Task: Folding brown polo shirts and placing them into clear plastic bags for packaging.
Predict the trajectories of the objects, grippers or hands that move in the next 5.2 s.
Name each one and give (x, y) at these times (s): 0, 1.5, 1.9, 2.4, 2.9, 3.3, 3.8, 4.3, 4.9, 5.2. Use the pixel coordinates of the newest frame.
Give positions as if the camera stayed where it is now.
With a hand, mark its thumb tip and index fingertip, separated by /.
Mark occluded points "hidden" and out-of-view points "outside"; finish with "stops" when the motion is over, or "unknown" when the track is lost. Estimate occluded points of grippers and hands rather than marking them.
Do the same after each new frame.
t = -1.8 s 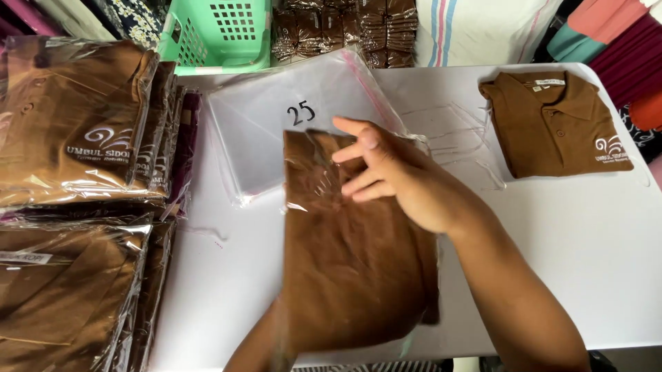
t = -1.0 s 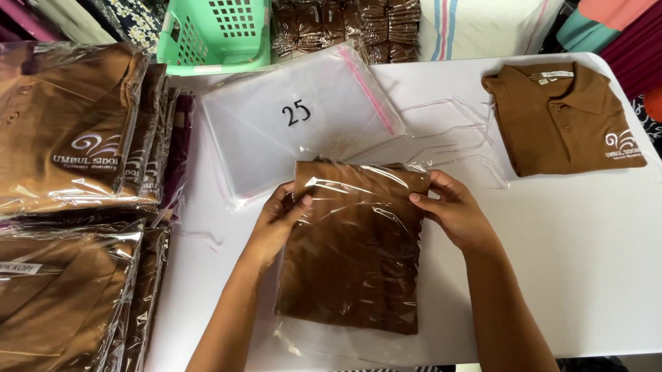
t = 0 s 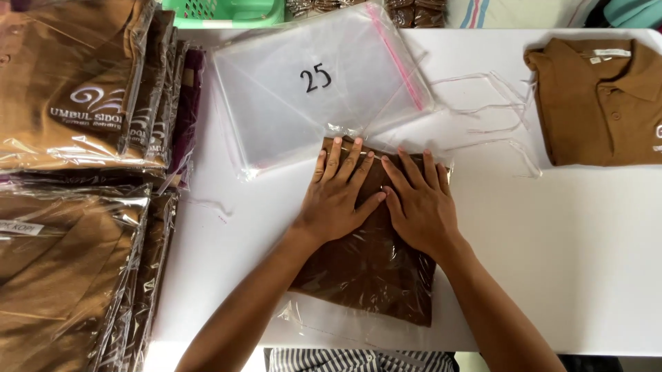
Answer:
brown polo shirt in clear plastic bag: (370, 236) (401, 265) (383, 259) (383, 238) (384, 234) (385, 238) (387, 240) (387, 239) stops
thin adhesive backing strip: hidden hidden hidden hidden hidden hidden hidden hidden (425, 114) (401, 119)
left hand: (386, 196)/(371, 151) (335, 180)/(331, 179) (369, 148)/(373, 146) (396, 127)/(394, 128) (403, 121)/(403, 118) (439, 126)/(439, 122) (443, 129)/(437, 127) (441, 127)/(434, 120) (410, 101)/(413, 100) (396, 121)/(392, 127)
right hand: (386, 189)/(384, 157) (432, 219)/(438, 207) (431, 212)/(437, 212) (422, 135)/(424, 131) (439, 130)/(438, 130) (443, 129)/(443, 126) (446, 134)/(442, 131) (448, 135)/(442, 129) (450, 129)/(443, 126) (449, 129)/(442, 127)

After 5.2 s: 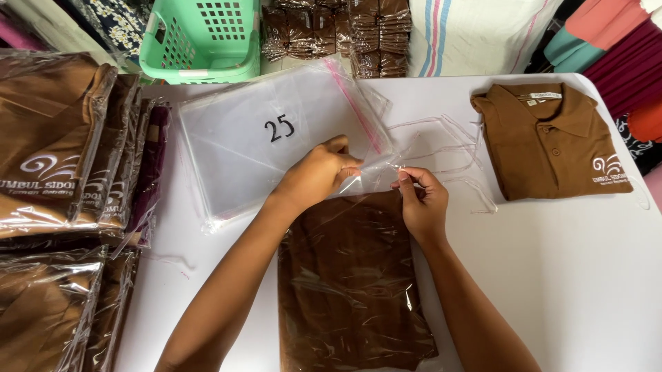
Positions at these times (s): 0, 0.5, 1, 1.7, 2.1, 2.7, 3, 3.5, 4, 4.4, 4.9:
brown polo shirt in clear plastic bag: (352, 281) (352, 279) (351, 279) (352, 278) (354, 278) (354, 276) (353, 277) (352, 279) (353, 277) (350, 274) (351, 267)
thin adhesive backing strip: (357, 168) (331, 172) (313, 178) (283, 176) (266, 181) hidden hidden hidden hidden hidden hidden
left hand: (353, 170)/(349, 176) (332, 161)/(332, 162) (310, 178)/(313, 183) (280, 154)/(283, 153) (267, 180)/(271, 179) (209, 196)/(201, 152) (225, 180)/(223, 181) (259, 189)/(262, 196) (275, 193)/(276, 189) (272, 191)/(274, 193) (271, 189)/(273, 189)
right hand: (404, 174)/(398, 173) (403, 173)/(399, 171) (402, 173)/(398, 170) (402, 173)/(399, 169) (403, 172)/(399, 169) (401, 172)/(397, 169) (394, 176)/(396, 172) (391, 187)/(402, 176) (397, 184)/(402, 177) (396, 177)/(400, 173) (398, 172)/(394, 169)

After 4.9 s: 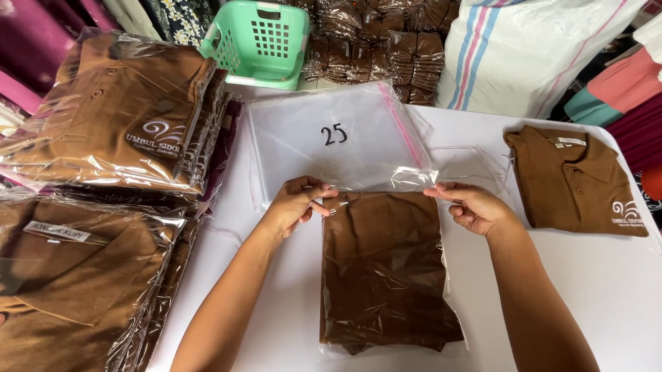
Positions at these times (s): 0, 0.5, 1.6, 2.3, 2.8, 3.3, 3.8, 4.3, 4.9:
brown polo shirt in clear plastic bag: (386, 269) (385, 270) (386, 274) (387, 276) (384, 273) (384, 275) (391, 272) (428, 267) (389, 287)
left hand: (327, 186)/(326, 187) (325, 174)/(328, 190) (330, 209)/(320, 200) (354, 223)/(343, 204) (383, 256)/(367, 212) (340, 236)/(305, 214) (344, 240)/(332, 223) (346, 276)/(350, 264) (377, 267)/(379, 239)
right hand: (439, 188)/(434, 186) (433, 175)/(432, 190) (434, 205)/(432, 192) (406, 220)/(405, 199) (382, 239)/(381, 209) (418, 245)/(442, 223) (432, 252)/(437, 236) (494, 272)/(468, 248) (413, 276)/(416, 239)

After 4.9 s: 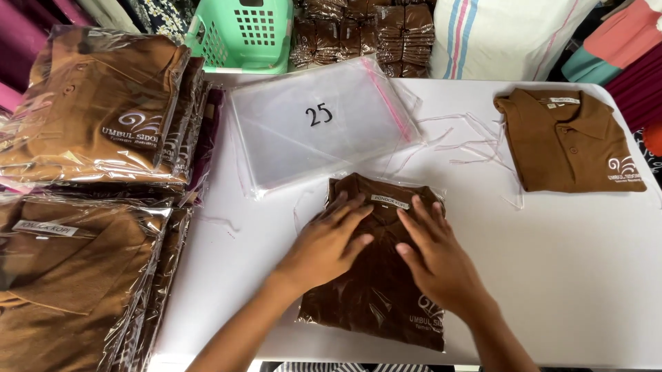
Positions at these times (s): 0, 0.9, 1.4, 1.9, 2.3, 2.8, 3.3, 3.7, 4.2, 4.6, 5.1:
brown polo shirt in clear plastic bag: (379, 260) (382, 258) (370, 257) outside outside outside (114, 218) stops
empty clear plastic bag: hidden hidden hidden hidden hidden hidden hidden (325, 120) (325, 157) (319, 135) (344, 138)
left hand: (365, 241)/(366, 214) (345, 250)/(310, 232) (309, 242)/(301, 222) outside outside outside outside (294, 244)/(287, 233) (388, 174)/(377, 147) (371, 166)/(366, 162) (359, 166)/(363, 165)
right hand: (403, 248)/(404, 211) (422, 251)/(457, 233) (422, 240)/(436, 209) (142, 263)/(182, 198) (85, 294)/(104, 230) (14, 308)/outside (136, 280)/(95, 245) (373, 168)/(357, 140) (402, 138)/(394, 142) (372, 186)/(381, 163) (385, 184)/(393, 178)

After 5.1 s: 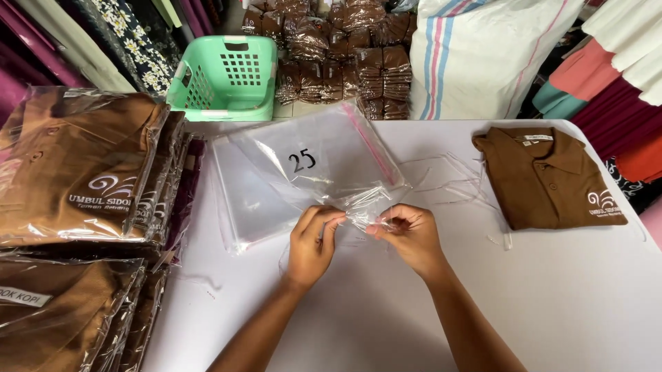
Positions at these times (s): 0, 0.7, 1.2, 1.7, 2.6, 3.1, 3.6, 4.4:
empty clear plastic bag: (326, 184) (322, 198) (347, 209) (333, 203) (330, 191) (328, 211) (323, 194) (341, 156)
left hand: (341, 216)/(344, 216) (347, 227)/(335, 207) (326, 227)/(324, 214) (304, 217)/(306, 211) (313, 209)/(295, 200) (377, 262)/(378, 264) (320, 210)/(315, 190) (314, 137)/(322, 128)
right hand: (369, 231)/(377, 224) (367, 221)/(370, 214) (400, 209)/(396, 204) (378, 221)/(395, 195) (385, 209)/(378, 201) (389, 209)/(383, 208) (349, 244)/(337, 240) (364, 239)/(350, 229)

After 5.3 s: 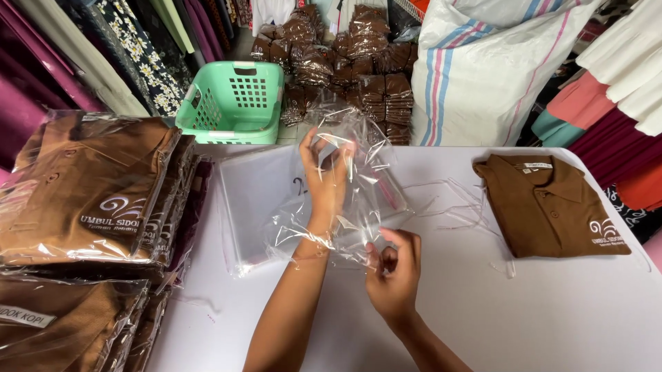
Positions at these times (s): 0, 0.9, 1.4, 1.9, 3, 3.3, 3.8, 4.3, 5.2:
empty clear plastic bag: (336, 186) (330, 194) (333, 187) (326, 189) (368, 272) (357, 282) (370, 276) (364, 262) (375, 276)
left hand: (350, 148)/(318, 130) (316, 138)/(360, 136) (372, 153)/(326, 131) (337, 146)/(298, 115) (379, 344)/(378, 264) (373, 356)/(376, 277) (363, 347)/(359, 259) (344, 339)/(336, 244) (284, 294)/(288, 280)
right hand: (376, 251)/(378, 232) (337, 279)/(338, 259) (354, 270)/(356, 247) (341, 294)/(358, 225) (463, 198)/(456, 199) (427, 227)/(422, 223) (458, 210)/(454, 217) (456, 226)/(448, 236) (445, 222)/(456, 206)

